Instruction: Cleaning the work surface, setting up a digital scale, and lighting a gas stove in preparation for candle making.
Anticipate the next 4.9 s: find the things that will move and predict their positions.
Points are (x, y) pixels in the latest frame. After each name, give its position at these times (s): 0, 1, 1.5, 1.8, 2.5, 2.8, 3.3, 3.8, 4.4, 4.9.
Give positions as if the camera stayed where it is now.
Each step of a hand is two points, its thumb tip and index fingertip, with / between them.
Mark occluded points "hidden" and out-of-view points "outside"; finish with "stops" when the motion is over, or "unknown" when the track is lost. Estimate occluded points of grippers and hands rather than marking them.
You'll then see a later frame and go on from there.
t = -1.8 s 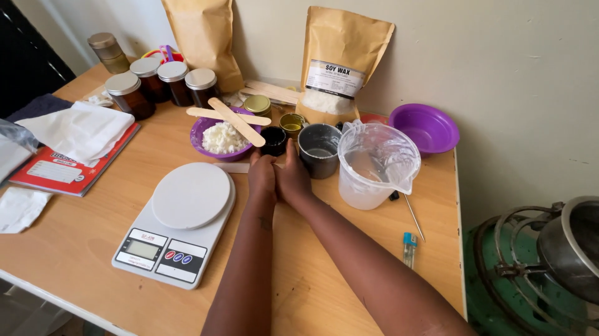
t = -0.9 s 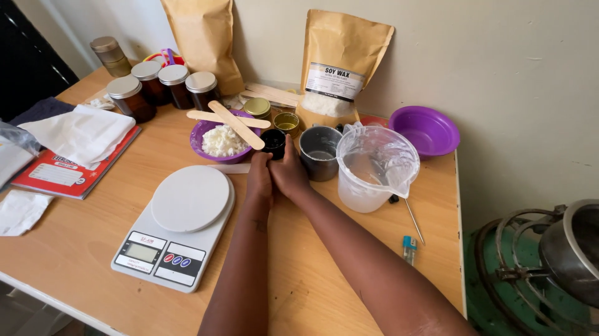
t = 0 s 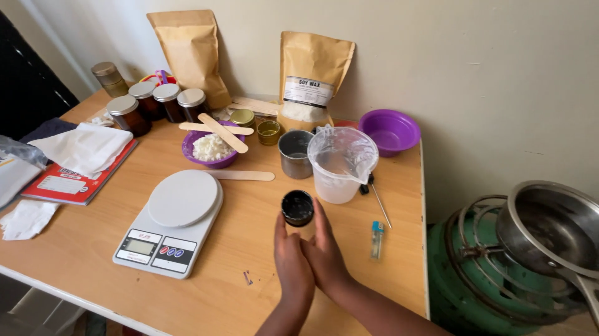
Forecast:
small black tin: (298, 207) (345, 226) stops
clear plastic measuring jug: (341, 165) (344, 160) (194, 151) (130, 135) (144, 128) stops
open gold tin: (269, 133) (269, 133) (269, 133) (269, 133) (269, 133) (269, 133) (269, 133) (269, 133) (261, 137) (301, 110)
left hand: (295, 235)/(280, 214) (326, 165)/(305, 152) (144, 151)/(150, 144) (66, 134)/(99, 131) (115, 131)/(103, 140) (237, 142)/(253, 144) (267, 149)/(277, 156) (248, 144)/(257, 148) (268, 152)/(260, 147) (263, 154)/(255, 147)
right hand: (302, 233)/(316, 196) (389, 150)/(383, 142) (232, 164)/(235, 142) (152, 171)/(157, 129) (184, 168)/(179, 140) (300, 139)/(314, 122) (314, 137)/(323, 140) (268, 117)/(270, 103) (267, 142)/(256, 127) (310, 132)/(294, 100)

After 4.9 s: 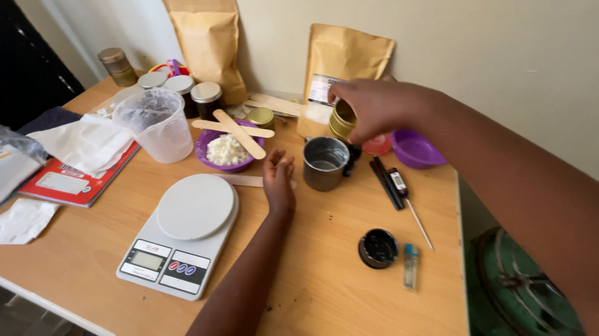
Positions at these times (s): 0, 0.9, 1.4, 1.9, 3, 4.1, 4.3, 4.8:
small black tin: (378, 248) (378, 248) (378, 248) (378, 248) (378, 248) (383, 223) stops
open gold tin: (343, 119) (385, 220) (383, 192) stops
digital probe thermometer: (405, 197) (405, 197) (405, 197) (405, 197) (393, 183) (395, 178) stops
pair of black pens: (387, 183) (387, 183) (387, 183) (387, 183) (380, 184) (375, 172) stops
left hand: (287, 162)/(277, 153) (362, 221)/(359, 212) (361, 210)/(366, 200) (359, 207)/(360, 197) (372, 206)/(364, 193) (369, 212)/(357, 196) (348, 209)/(370, 220) (364, 224)/(410, 209)
right hand: (351, 144)/(332, 105) (403, 241)/(385, 191) (403, 249)/(413, 228) (434, 219)/(436, 205) (404, 198)/(406, 192) (399, 240)/(420, 223) (421, 255)/(409, 253) (388, 312)/(381, 241)

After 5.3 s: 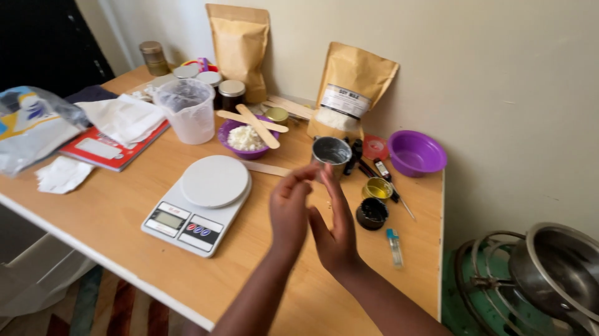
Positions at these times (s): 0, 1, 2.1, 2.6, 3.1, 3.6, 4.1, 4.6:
white paper towel: (124, 118) (133, 116) (339, 247) (318, 256) (315, 253) (274, 234) (265, 226) (277, 232)
left hand: (306, 185)/(317, 172) (143, 139)/(138, 141) (355, 278)/(343, 268) (343, 253)/(327, 222) (329, 255)/(332, 223) (320, 233)/(313, 214) (327, 204)/(327, 205) (294, 166)/(292, 165)
right hand: (310, 209)/(324, 172) (190, 172)/(181, 159) (366, 246)/(368, 230) (361, 257)/(351, 245) (356, 256)/(352, 247) (351, 261)/(343, 260) stops

